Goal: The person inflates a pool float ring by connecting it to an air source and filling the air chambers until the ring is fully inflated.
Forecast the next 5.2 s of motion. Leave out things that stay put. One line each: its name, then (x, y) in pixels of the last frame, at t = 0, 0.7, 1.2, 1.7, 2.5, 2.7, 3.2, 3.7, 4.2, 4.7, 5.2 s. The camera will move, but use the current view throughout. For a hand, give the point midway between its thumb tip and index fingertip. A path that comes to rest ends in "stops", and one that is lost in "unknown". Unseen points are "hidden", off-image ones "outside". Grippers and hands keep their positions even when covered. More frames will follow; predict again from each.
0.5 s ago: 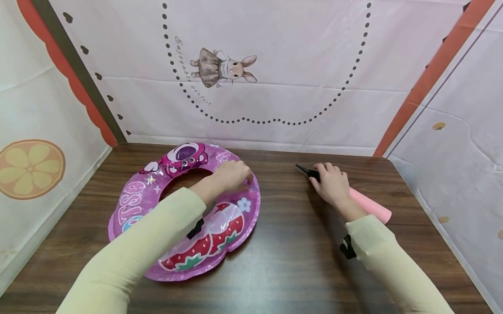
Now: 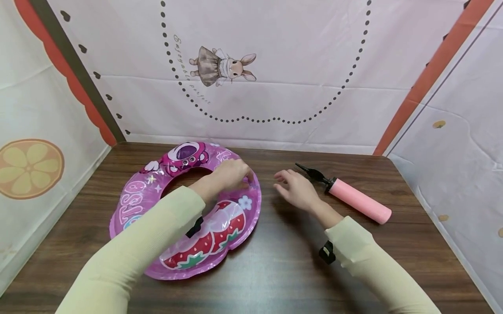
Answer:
right hand: (272, 182) (257, 188) (258, 184) (257, 183) (254, 182) (258, 179) (259, 189) (256, 183) (255, 185) stops

